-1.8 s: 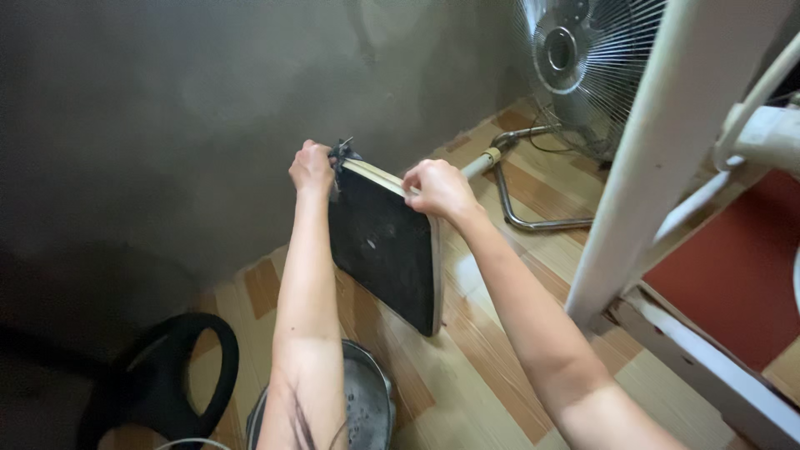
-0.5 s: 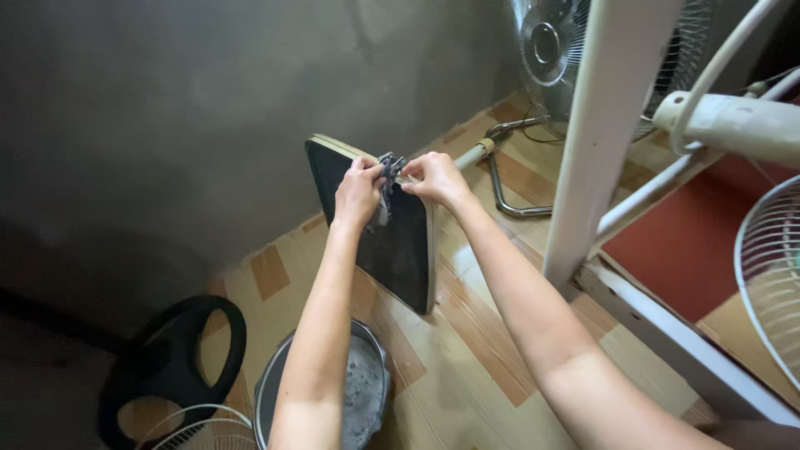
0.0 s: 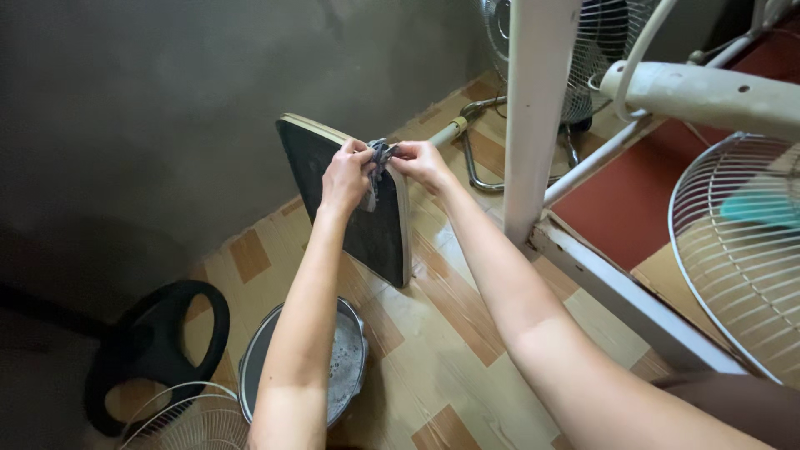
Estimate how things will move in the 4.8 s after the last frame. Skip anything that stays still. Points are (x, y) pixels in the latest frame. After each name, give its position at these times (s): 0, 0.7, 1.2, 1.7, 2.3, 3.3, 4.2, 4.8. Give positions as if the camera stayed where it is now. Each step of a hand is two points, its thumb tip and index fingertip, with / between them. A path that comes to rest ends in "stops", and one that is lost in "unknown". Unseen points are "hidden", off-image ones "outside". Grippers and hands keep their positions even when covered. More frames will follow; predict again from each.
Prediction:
gray cleaning cloth: (376, 162) (388, 215) (376, 197) (364, 201) (362, 210) (384, 222) (381, 235) (387, 288)
left hand: (372, 165)/(374, 155) (374, 219)/(380, 206) (373, 202)/(365, 190) (361, 204)/(352, 194) (353, 210)/(347, 202) (393, 235)/(397, 225) (374, 239)/(369, 226) (388, 288)/(380, 280)
right hand: (391, 162)/(386, 155) (390, 160)/(383, 149) (386, 181)/(379, 149) (383, 185)/(377, 154) (386, 183)/(379, 153) (388, 168)/(379, 150) (383, 178)/(384, 142) (388, 181)/(394, 144)

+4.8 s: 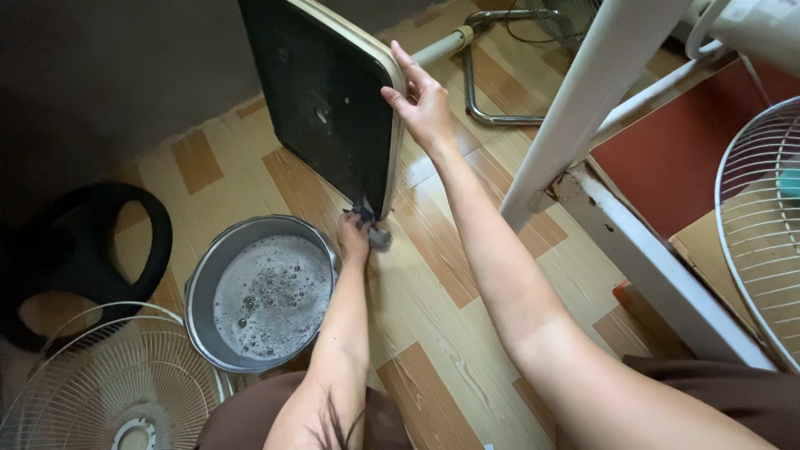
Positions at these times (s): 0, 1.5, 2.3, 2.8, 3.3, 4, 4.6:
gray cleaning cloth: (369, 222) (348, 178) (318, 45) (275, 29) (323, 72) (265, 59) (309, 51)
left hand: (369, 223)/(361, 213) (344, 169)/(337, 169) (317, 60)/(317, 46) (274, 34)/(272, 24) (332, 82)/(331, 80) (277, 73)/(264, 62) (326, 79)/(313, 63)
right hand: (385, 95)/(398, 45) (380, 100)/(398, 57) (352, 65)/(340, 40) (359, 68)/(348, 45) (353, 68)/(342, 45) stops

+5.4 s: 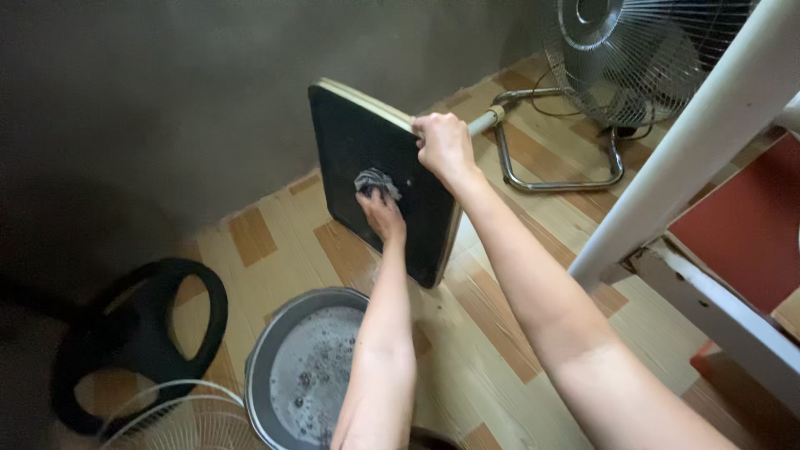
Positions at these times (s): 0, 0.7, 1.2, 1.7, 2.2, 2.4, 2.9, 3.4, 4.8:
gray cleaning cloth: (376, 185) (367, 198) (367, 229) (376, 225) (372, 187) (373, 197) (349, 136) (344, 182) (335, 182)
left hand: (385, 191)/(377, 183) (376, 202)/(369, 198) (371, 228)/(361, 225) (387, 237)/(382, 233) (374, 203)/(372, 198) (375, 212)/(372, 208) (358, 160)/(354, 147) (352, 197)/(343, 181) (331, 185)/(324, 181)

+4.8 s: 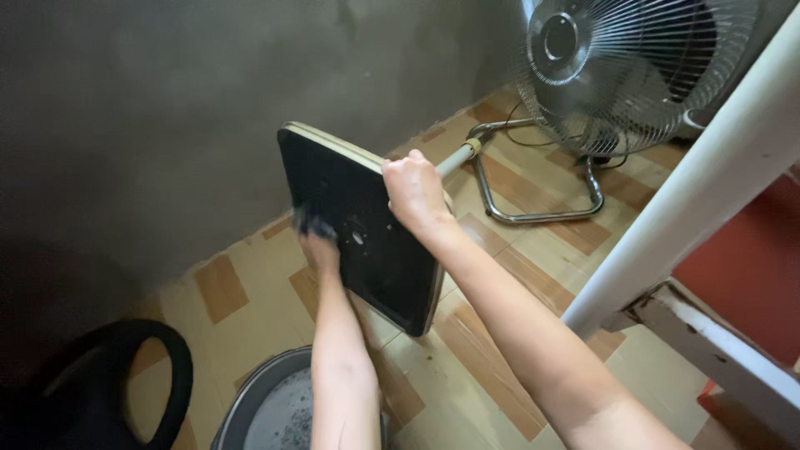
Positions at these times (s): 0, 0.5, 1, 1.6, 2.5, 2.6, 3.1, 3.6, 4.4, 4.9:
gray cleaning cloth: (314, 225) (312, 132) (289, 160) (284, 154) (377, 166) (386, 173) (378, 286) (308, 399) (302, 424) outside
left hand: (309, 229)/(301, 225) (306, 152)/(297, 135) (296, 189)/(283, 180) (296, 170)/(286, 152) (366, 186)/(371, 178) (381, 194)/(384, 184) (358, 257)/(387, 254) (274, 377)/(307, 366) (309, 445)/(287, 426) outside/(282, 441)
right hand: (401, 192)/(394, 178) (398, 187)/(394, 181) (403, 191)/(394, 180) (404, 190)/(396, 182) (402, 184)/(394, 175) (405, 180)/(401, 171) (403, 202)/(388, 179) (321, 358)/(331, 368) (340, 431)/(306, 411) (290, 449)/(296, 442)

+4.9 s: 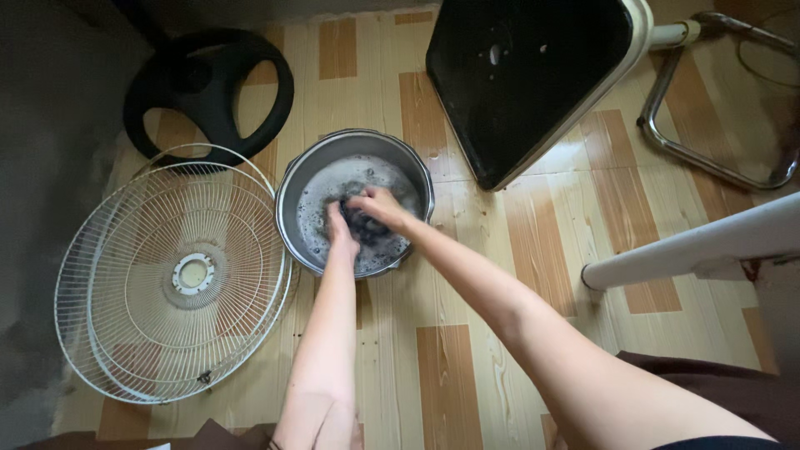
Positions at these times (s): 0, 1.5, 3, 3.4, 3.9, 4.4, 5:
gray cleaning cloth: (360, 215) (354, 213) (350, 205) (346, 207) (360, 209) (342, 177) (347, 194)
left hand: (336, 202)/(348, 203) (344, 188)/(348, 180) (344, 221)/(329, 189) (346, 239)/(337, 229) (372, 240)/(341, 189) (333, 188)/(329, 164) (328, 205)/(351, 197)
right hand: (356, 205)/(361, 205) (363, 172)/(355, 184) (362, 223)/(360, 185) (366, 217)/(363, 188) (354, 180)/(361, 181) (367, 169)/(354, 179) (339, 196)/(343, 177)

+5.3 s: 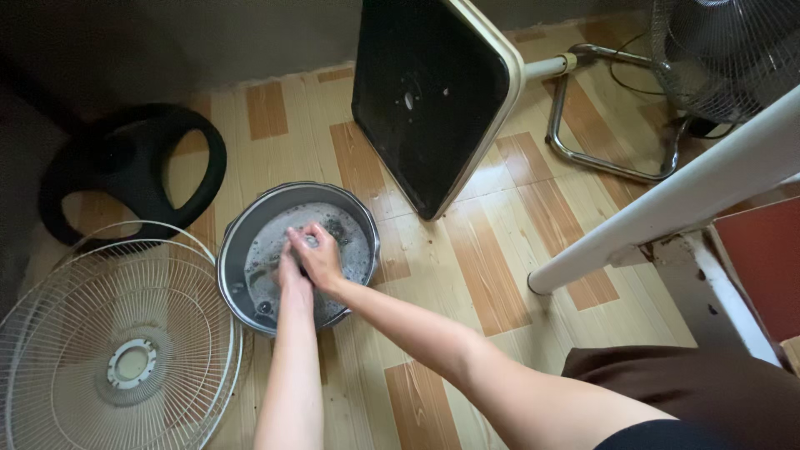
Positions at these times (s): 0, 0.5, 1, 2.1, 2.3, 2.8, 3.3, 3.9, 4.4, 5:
gray cleaning cloth: (308, 243) (296, 247) (313, 243) (332, 89) (353, 84) (450, 62) (459, 62) (388, 114) (420, 137) (394, 126)
left hand: (288, 236)/(290, 240) (306, 245)/(303, 244) (323, 245)/(321, 233) (332, 92)/(306, 77) (348, 76)/(328, 66) (460, 78)/(445, 49) (461, 90)/(462, 58) (389, 118)/(376, 106) (419, 152)/(416, 128) (396, 133)/(394, 116)
right hand: (291, 235)/(302, 242) (315, 231)/(305, 238) (307, 234)/(298, 243) (342, 100)/(339, 96) (364, 109)/(374, 87) (496, 34)/(503, 16) (474, 40)/(472, 33) (468, 64)/(469, 28) stops

